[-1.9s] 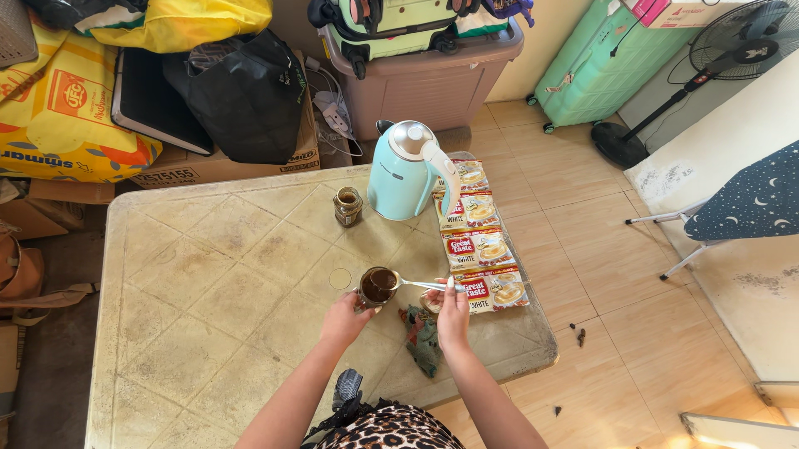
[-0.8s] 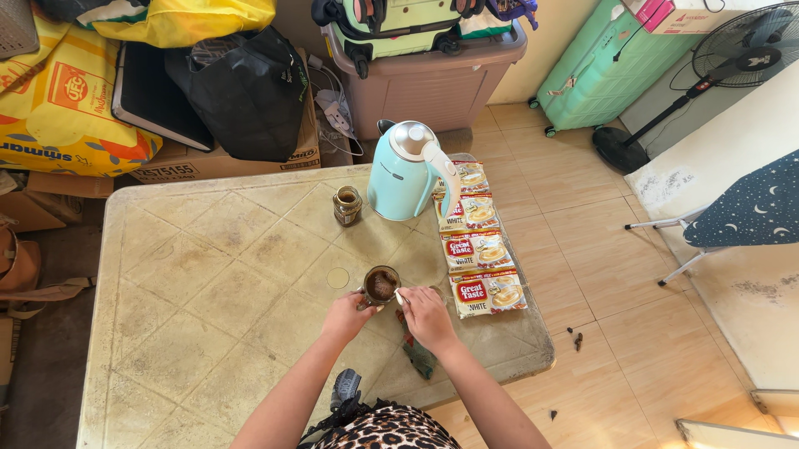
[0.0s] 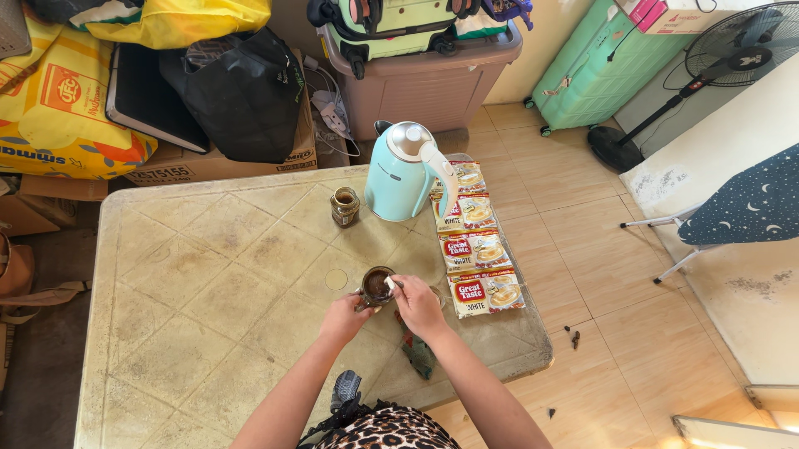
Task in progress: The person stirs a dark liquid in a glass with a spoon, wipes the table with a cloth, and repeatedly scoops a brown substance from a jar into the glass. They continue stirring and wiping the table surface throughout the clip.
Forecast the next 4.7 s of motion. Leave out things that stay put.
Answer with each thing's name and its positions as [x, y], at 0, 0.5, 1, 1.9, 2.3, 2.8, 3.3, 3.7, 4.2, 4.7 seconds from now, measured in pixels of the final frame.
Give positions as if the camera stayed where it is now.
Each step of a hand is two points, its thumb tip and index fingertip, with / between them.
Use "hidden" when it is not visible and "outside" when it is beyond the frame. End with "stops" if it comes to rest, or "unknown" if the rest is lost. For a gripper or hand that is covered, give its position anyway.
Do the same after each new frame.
metal spoon: [386, 288] [401, 279] [410, 294] stops
green and reddish-brown patterned cloth: [417, 349] [417, 349] [411, 334] [193, 356] outside [281, 322] [297, 260] [289, 191] [131, 204] [258, 179]
left hand: [372, 311]/[362, 305] [371, 312]/[362, 306] [339, 312]/[333, 301] [113, 416]/[100, 411] [97, 422]/[85, 411] [188, 370]/[175, 345] [215, 329]/[186, 305] [217, 320]/[185, 294] [213, 319]/[184, 294] [204, 318]/[178, 297]
right hand: [395, 286]/[392, 279] [401, 292]/[408, 275] [405, 344]/[419, 319] [206, 362]/[212, 336] outside [295, 338]/[300, 313] [299, 279]/[305, 259] [289, 208]/[294, 191] [129, 231]/[119, 207] [263, 197]/[262, 176]

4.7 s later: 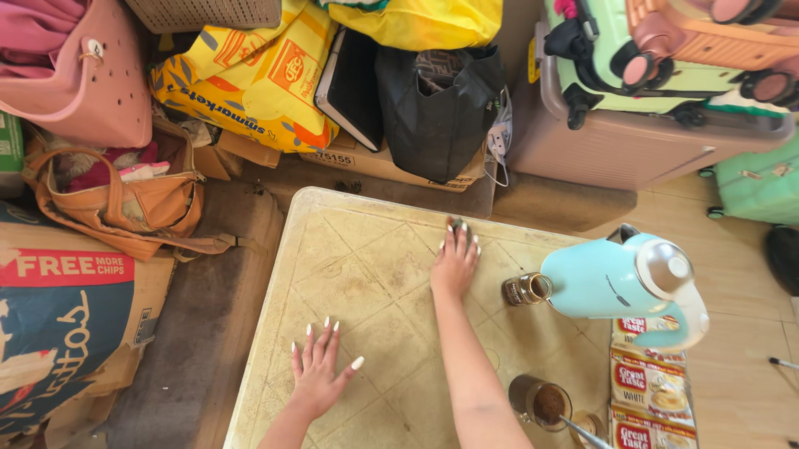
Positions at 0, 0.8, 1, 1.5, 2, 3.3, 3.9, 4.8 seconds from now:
metal spoon: [583, 432] [583, 432] [583, 432] [583, 432] [583, 432] [594, 438] [594, 410] [616, 437]
green and reddish-brown patterned cloth: [457, 237] [341, 370] [451, 407] outside outside outside stops
left hand: [358, 364]/[335, 326] [286, 405]/[276, 380] [293, 419]/[287, 395] [319, 423]/[317, 402] [393, 418]/[393, 402] [538, 421]/[528, 407] [535, 417]/[525, 404] [532, 413]/[520, 400]
right hand: [442, 245]/[448, 222] [348, 373]/[332, 354] [430, 382]/[432, 357] outside outside outside/[608, 441] [642, 427]/[617, 418] outside/[630, 441]

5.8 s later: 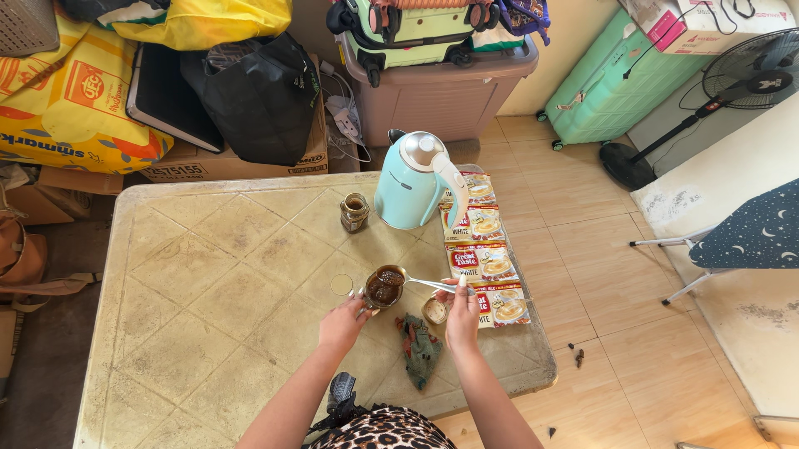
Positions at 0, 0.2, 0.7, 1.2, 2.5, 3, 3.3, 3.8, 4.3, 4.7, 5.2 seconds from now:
metal spoon: [422, 282] [423, 276] [398, 294] [413, 288] [381, 301] [384, 295] [386, 291] [386, 290] [383, 290] [383, 291] [408, 289]
right hand: [464, 282]/[446, 283] [468, 282]/[451, 280] [409, 303]/[407, 293] [443, 281]/[428, 286] [393, 317]/[392, 308] [394, 300]/[393, 294] [392, 293]/[393, 288] [393, 291]/[393, 287] [391, 290]/[390, 286] [390, 291]/[390, 286] [427, 280]/[416, 286]

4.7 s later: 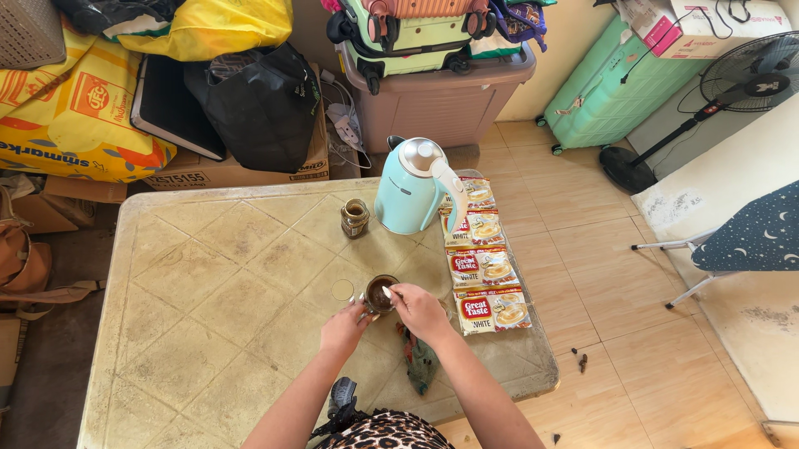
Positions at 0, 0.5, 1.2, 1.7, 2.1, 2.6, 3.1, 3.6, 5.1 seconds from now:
metal spoon: [385, 294] [410, 292] [422, 279] [401, 299] [383, 301] [384, 296] [387, 292] [393, 292] [427, 279]
right hand: [392, 294]/[391, 289] [428, 283]/[418, 290] [468, 285]/[452, 284] [419, 307]/[418, 302] [388, 315]/[390, 306] [392, 301]/[393, 295] [394, 295]/[396, 288] [402, 292]/[403, 289] [473, 290]/[459, 288]

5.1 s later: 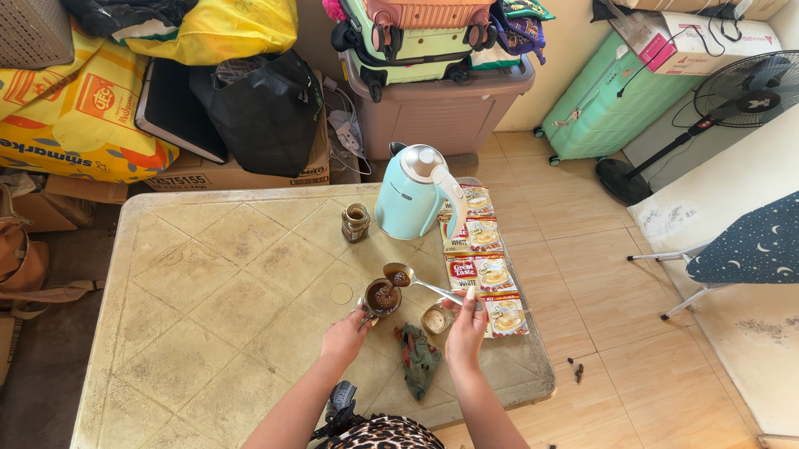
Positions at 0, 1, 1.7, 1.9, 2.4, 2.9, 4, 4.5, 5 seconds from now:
metal spoon: [426, 284] [401, 298] [422, 298] [422, 291] [423, 282] [403, 301] [425, 284] [417, 288] [386, 308]
left hand: [369, 323]/[363, 318] [369, 324]/[363, 319] [368, 324]/[362, 317] [367, 324]/[363, 314] [368, 323]/[363, 316] [369, 323]/[363, 320] [369, 323]/[363, 318] [369, 323]/[363, 317] [384, 328]/[377, 328]
right hand: [471, 295]/[457, 294] [411, 296]/[411, 295] [456, 297]/[442, 299] [461, 293]/[446, 294] [467, 291]/[453, 290] [413, 313]/[414, 304] [472, 290]/[456, 290] [443, 302]/[437, 298] [392, 315]/[391, 307]

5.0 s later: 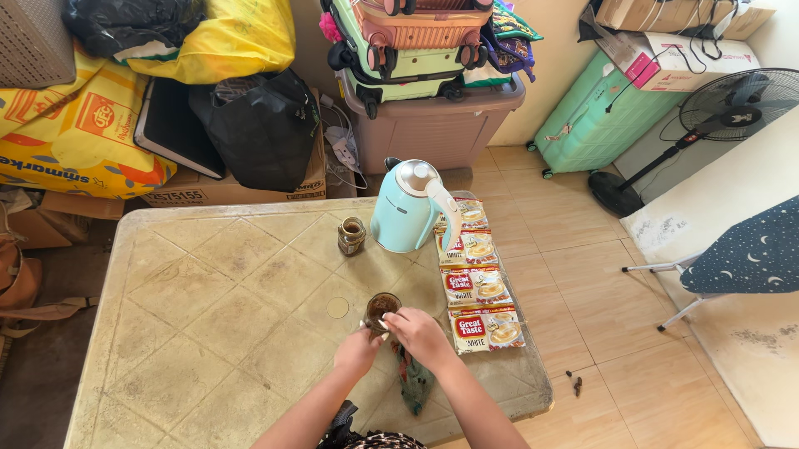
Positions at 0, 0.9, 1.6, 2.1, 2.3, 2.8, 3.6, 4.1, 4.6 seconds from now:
metal spoon: [382, 319] [416, 315] stops
green and reddish-brown patterned cloth: [413, 380] [406, 361] [346, 375] [104, 410] [83, 422] [174, 393] [146, 366] [91, 402] [127, 404]
left hand: [380, 340]/[373, 340] [315, 344]/[310, 338] [126, 405]/[80, 393] [113, 401]/[88, 393] [112, 406]/[85, 396] [186, 401]/[174, 361] [143, 341]/[155, 337] [115, 382]/[134, 338] [87, 385]/[102, 363]
right hand: [389, 326]/[388, 318] [394, 376]/[398, 354] [338, 366]/[349, 345] [111, 425]/[108, 397] [105, 432]/[102, 406] [219, 361]/[217, 356] [240, 331]/[240, 330] [181, 363]/[195, 348] [240, 340]/[246, 330]

